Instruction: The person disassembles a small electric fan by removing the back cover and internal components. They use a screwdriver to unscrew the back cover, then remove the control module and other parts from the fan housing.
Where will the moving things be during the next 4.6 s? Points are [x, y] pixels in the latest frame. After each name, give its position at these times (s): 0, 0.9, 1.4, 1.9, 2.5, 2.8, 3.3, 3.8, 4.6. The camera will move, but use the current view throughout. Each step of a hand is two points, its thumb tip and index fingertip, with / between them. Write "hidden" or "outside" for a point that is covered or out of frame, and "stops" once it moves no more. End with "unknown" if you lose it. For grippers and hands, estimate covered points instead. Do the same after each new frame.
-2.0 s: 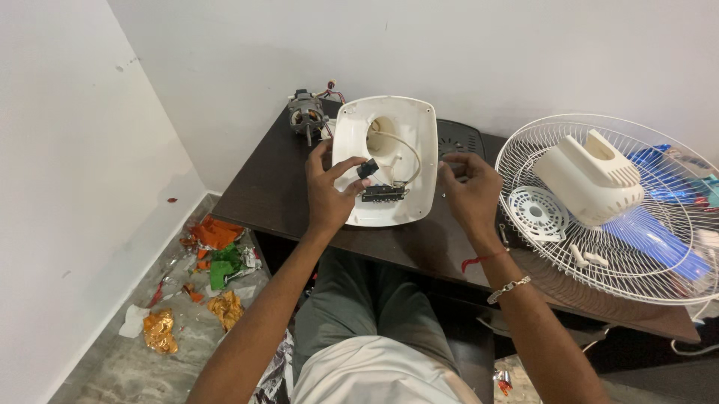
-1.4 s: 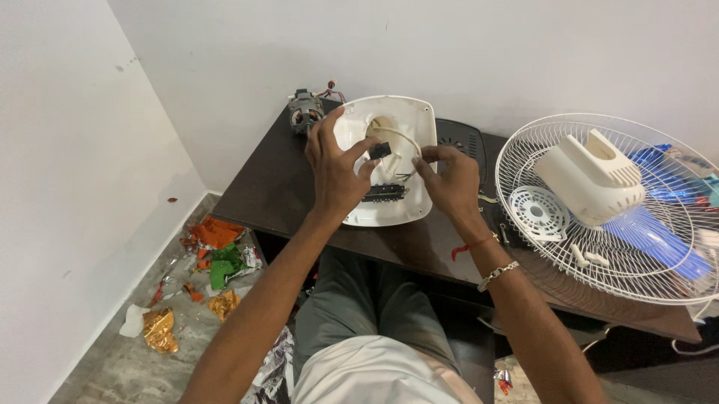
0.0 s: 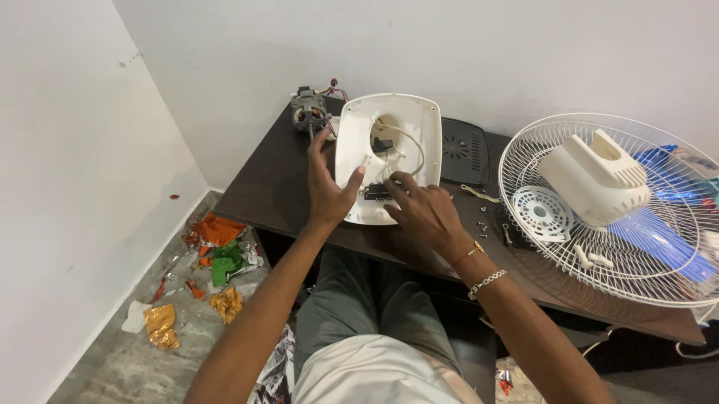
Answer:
switch module with blue buttons: [380, 192] [370, 197] [440, 189] [463, 223] [466, 223] [463, 225] [462, 225] [469, 224] [470, 226]
left hand: [362, 167]/[328, 130] [354, 178]/[348, 181] [343, 178]/[332, 167] stops
right hand: [387, 209]/[387, 183] [374, 213]/[375, 190] [446, 184]/[450, 183] [468, 211]/[470, 214] [466, 213]/[480, 216] [465, 217]/[477, 218] [465, 202]/[476, 201] [463, 211]/[473, 205] [455, 191]/[467, 178]

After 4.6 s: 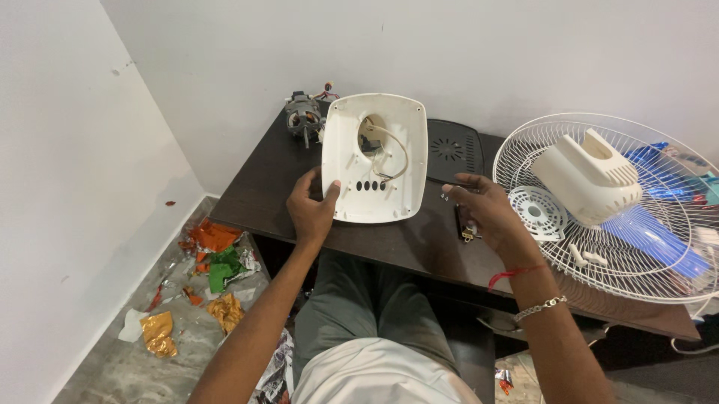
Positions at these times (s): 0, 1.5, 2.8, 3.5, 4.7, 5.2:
white fan base with neck: [374, 158] [358, 166] [391, 134] [377, 151] [389, 122] [387, 123]
left hand: [336, 184]/[322, 169] [268, 146]/[300, 136] [363, 171]/[344, 151] [345, 174]/[350, 174] [368, 173]/[351, 145] [316, 139]/[287, 138]
right hand: [447, 190]/[458, 178] [411, 164]/[410, 150] [467, 95]/[499, 103] [402, 174]/[420, 154] [403, 182]/[423, 149] [403, 225]/[402, 213]

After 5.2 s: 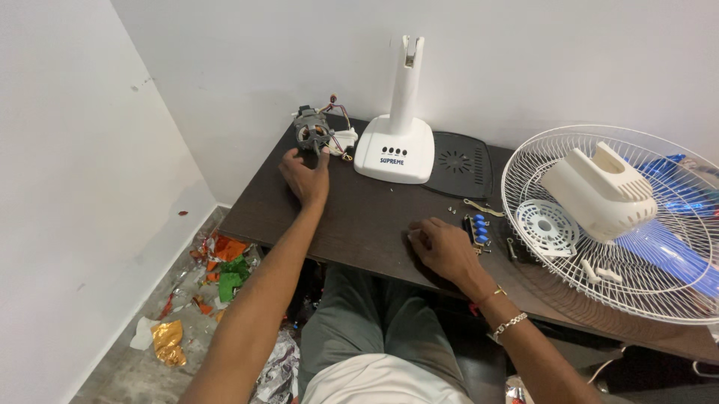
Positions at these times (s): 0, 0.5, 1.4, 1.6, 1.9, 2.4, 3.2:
gray fan motor with wires: [312, 130] [309, 137] [352, 201] [354, 201] [357, 199] [377, 206] [382, 212]
left hand: [325, 150]/[296, 150] [308, 162]/[311, 158] [373, 233]/[360, 231] [360, 222]/[327, 208] [368, 221]/[332, 169] [379, 221]/[343, 175] [347, 190]/[349, 183]
right hand: [413, 239]/[412, 227] [413, 238]/[413, 231] [411, 239]/[412, 231] [411, 240]/[412, 231] [413, 240]/[416, 226] [407, 240]/[412, 222] [441, 230]/[434, 209]

